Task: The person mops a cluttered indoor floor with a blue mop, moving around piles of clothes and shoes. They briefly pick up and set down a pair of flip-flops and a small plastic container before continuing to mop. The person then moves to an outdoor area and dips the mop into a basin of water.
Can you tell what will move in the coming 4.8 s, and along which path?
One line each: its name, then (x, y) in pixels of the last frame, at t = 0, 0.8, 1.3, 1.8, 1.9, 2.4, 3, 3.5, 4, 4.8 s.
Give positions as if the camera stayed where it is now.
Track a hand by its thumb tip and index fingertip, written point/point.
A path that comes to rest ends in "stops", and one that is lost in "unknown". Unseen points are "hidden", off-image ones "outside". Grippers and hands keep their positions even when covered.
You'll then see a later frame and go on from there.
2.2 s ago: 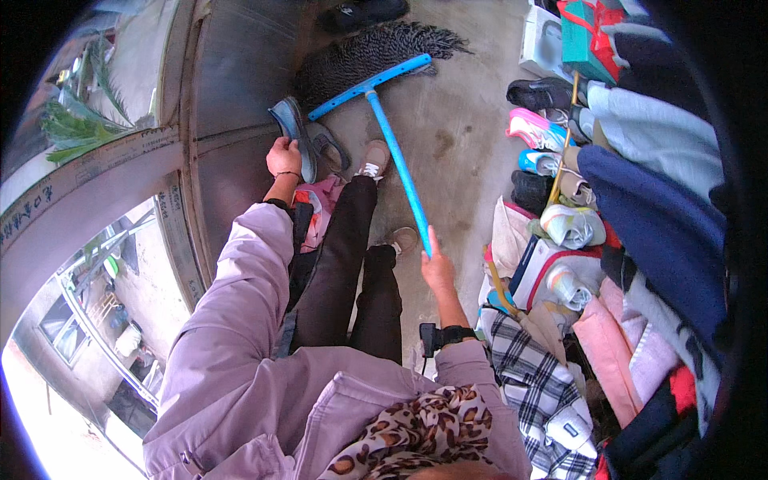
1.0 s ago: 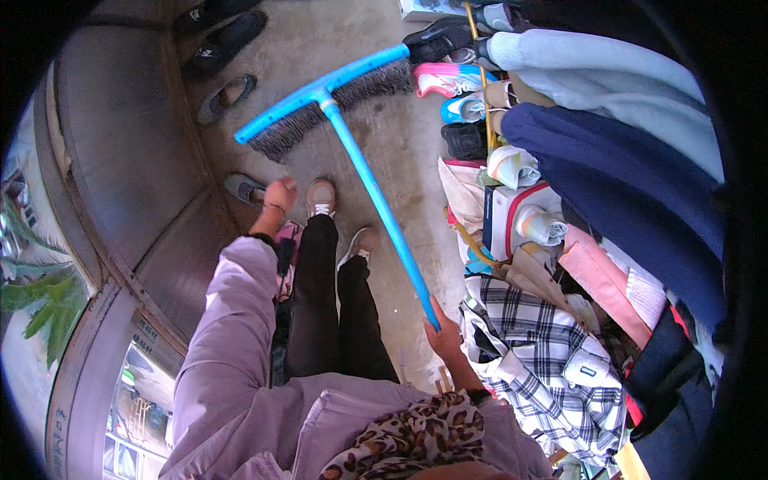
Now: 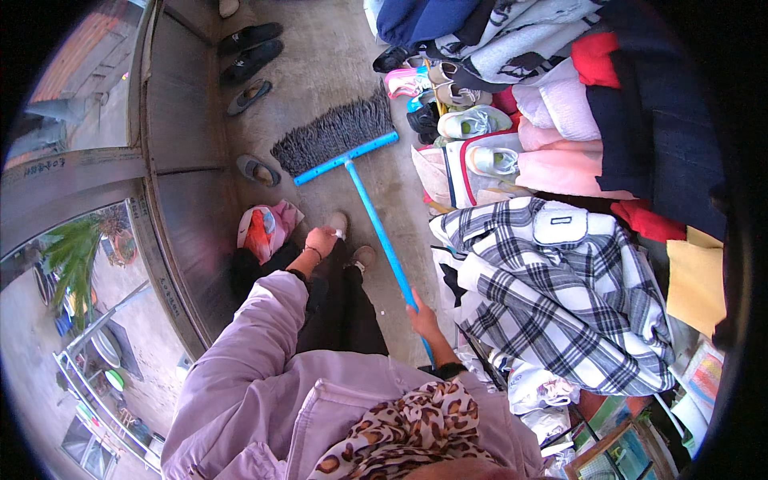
blue mop with gray strings: (365, 199) (363, 196) (359, 184) (357, 184) (357, 183) (357, 182) (357, 184) (357, 182) (356, 182) (360, 191)
pink, white and blue sneaker: (407, 83) (407, 83) (407, 83) (417, 80) (424, 83) (426, 83) (431, 80) (418, 74) stops
large black sneaker: (394, 58) (394, 58) (394, 58) (394, 58) (394, 58) (394, 58) (394, 58) (394, 58) (391, 61) (467, 25)
left hand: (333, 234)/(333, 232) (403, 258)/(404, 265) (394, 225)/(396, 233) (390, 224)/(392, 232) (390, 223)/(392, 231) (388, 222)/(391, 229) (388, 222)/(390, 229) (390, 220)/(392, 228) (390, 221)/(392, 229) (389, 228)/(390, 236)
right hand: (407, 306)/(415, 286) (418, 242)/(424, 250) (400, 101)/(409, 100) (421, 80)/(426, 78) (431, 92)/(440, 90) (431, 91)/(448, 85) (447, 82)/(444, 79) (421, 83)/(426, 82) (385, 79)/(386, 79) (470, 26)/(461, 21)

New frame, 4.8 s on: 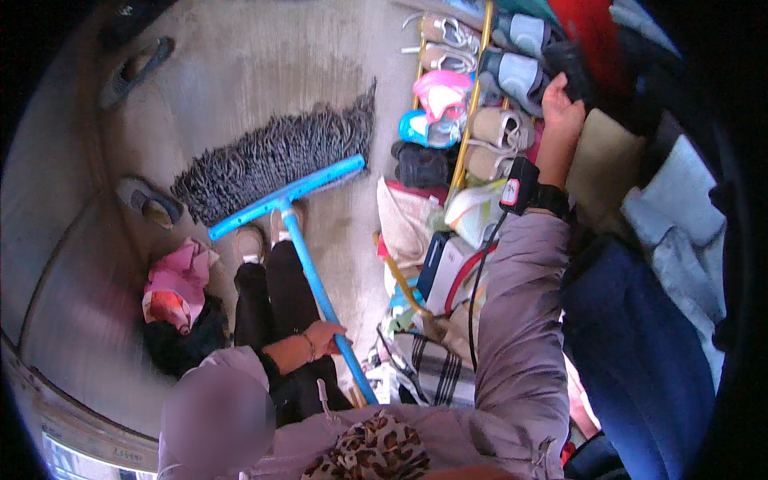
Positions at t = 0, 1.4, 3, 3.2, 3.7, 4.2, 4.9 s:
blue mop with gray strings: (302, 252) (302, 249) (317, 222) (326, 223) (344, 307) (362, 392) (358, 421)
left hand: (344, 329)/(342, 331) (346, 328)/(346, 333) (329, 259)/(319, 254) (329, 242)/(320, 222) (353, 333)/(345, 319) (369, 396)/(365, 390) (360, 421)/(349, 411)
right hand: (581, 88)/(573, 69) (432, 155)/(456, 154) (358, 415)/(363, 410) (353, 397)/(358, 394) (362, 436)/(368, 421) (372, 454)/(380, 440) (368, 455)/(365, 440)

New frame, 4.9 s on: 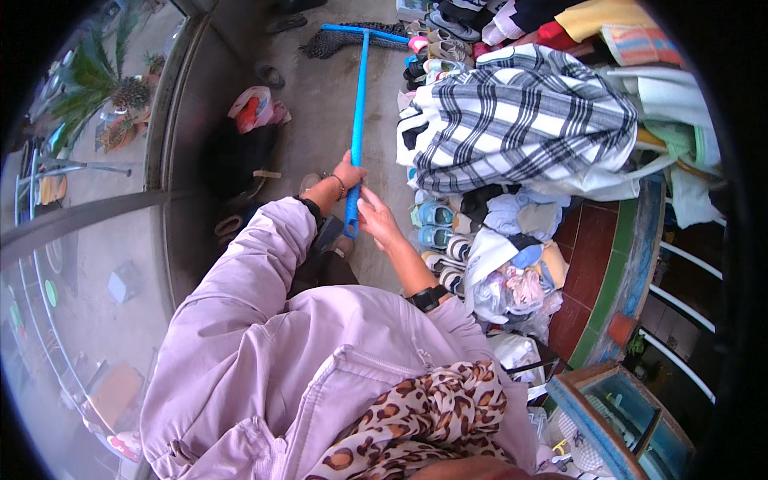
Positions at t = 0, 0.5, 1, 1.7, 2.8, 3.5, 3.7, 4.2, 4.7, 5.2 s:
blue mop with gray strings: (360, 102) (322, 142) (309, 209) (326, 272) (329, 332) (327, 350) (328, 362) (310, 379) (305, 352) (311, 311)
left hand: (363, 172)/(355, 153) (283, 258)/(279, 230) (278, 328)/(268, 301) (299, 389)/(289, 367) (312, 423)/(305, 402) (292, 439)/(289, 417) (283, 444)/(284, 428) (287, 472)/(276, 458) (307, 448)/(294, 433) (316, 394)/(304, 371)
right hand: (362, 201)/(363, 189) (353, 249)/(349, 245) (343, 287)/(340, 280) (360, 321)/(358, 316) (306, 350)/(311, 343) (301, 360)/(318, 339) (299, 374)/(317, 356) (285, 414)/(291, 394) (294, 377)/(297, 357) (299, 333)/(312, 315)

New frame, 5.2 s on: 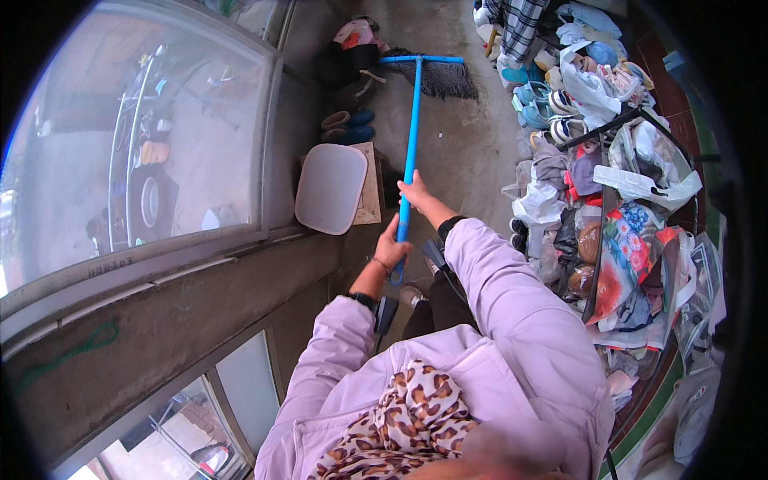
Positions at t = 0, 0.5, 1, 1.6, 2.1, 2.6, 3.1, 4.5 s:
blue mop with gray strings: (414, 132) (415, 155) (409, 254) (413, 308) (427, 339) (405, 388) (401, 397) (376, 406)
left hand: (410, 249)/(398, 216) (406, 300)/(395, 264) (390, 382)/(384, 351) (390, 418)/(385, 390) (390, 436)/(389, 412) (369, 466)/(365, 450) outside/(361, 467) outside/(360, 479)
right hand: (399, 182)/(415, 169) (401, 214)/(420, 192) (396, 300)/(415, 280) (398, 344)/(417, 327) (405, 370)/(423, 355) (376, 421)/(384, 416) (384, 421)/(386, 419) (373, 425)/(382, 417)

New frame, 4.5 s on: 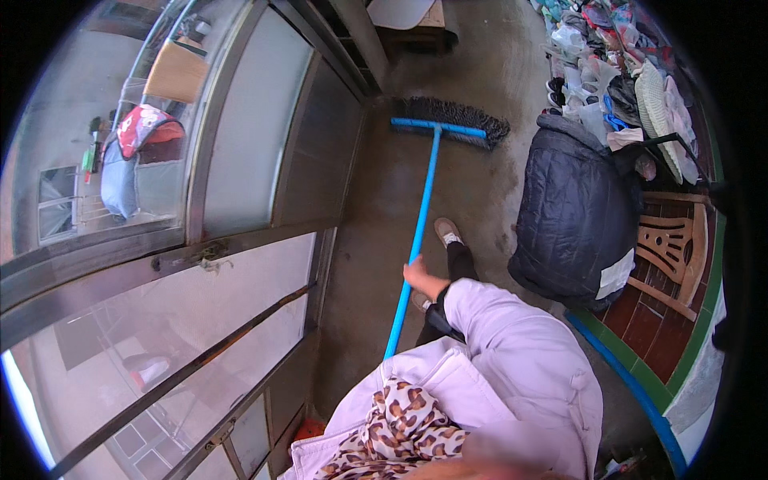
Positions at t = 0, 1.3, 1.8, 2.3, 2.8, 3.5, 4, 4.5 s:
blue mop with gray strings: (424, 206) (404, 231) (399, 237) (417, 149) (422, 181) (425, 252) (472, 157) (499, 111)
left hand: (382, 382)/(377, 363) (359, 396)/(353, 376) (348, 399)/(343, 381) (374, 289)/(369, 269) (375, 340)/(370, 304) (353, 391)/(349, 372) (418, 292)/(412, 267) (467, 210)/(460, 182)
right hand: (404, 268)/(416, 259) (390, 271)/(399, 265) (375, 287)/(380, 290) (389, 203)/(413, 187) (398, 230)/(422, 214) (384, 303)/(400, 295) (436, 199)/(451, 195) (465, 163)/(488, 153)

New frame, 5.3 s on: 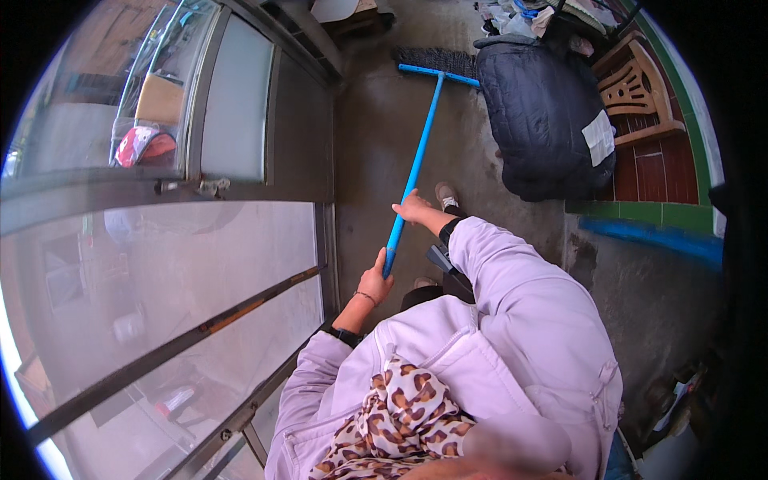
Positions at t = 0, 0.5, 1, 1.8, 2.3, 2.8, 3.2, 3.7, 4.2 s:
blue mop with gray strings: (421, 146) (426, 228) (442, 251) (425, 338) (436, 265) (452, 122) (445, 154) (419, 311) (408, 299)
left hand: (390, 279)/(381, 248) (366, 401)/(357, 374) (399, 429)/(389, 404) outside/(379, 478) (409, 427)/(401, 410) (446, 212)/(437, 197) (424, 276)/(416, 259) (405, 463)/(396, 450) (414, 454)/(407, 441)
right hand: (396, 206)/(415, 196) (400, 270)/(412, 276) (423, 267)/(435, 256) (405, 353)/(423, 345) (416, 283)/(436, 265) (452, 207)/(448, 211) (453, 230)/(451, 233) (405, 358)/(412, 360) (407, 338)/(411, 336)

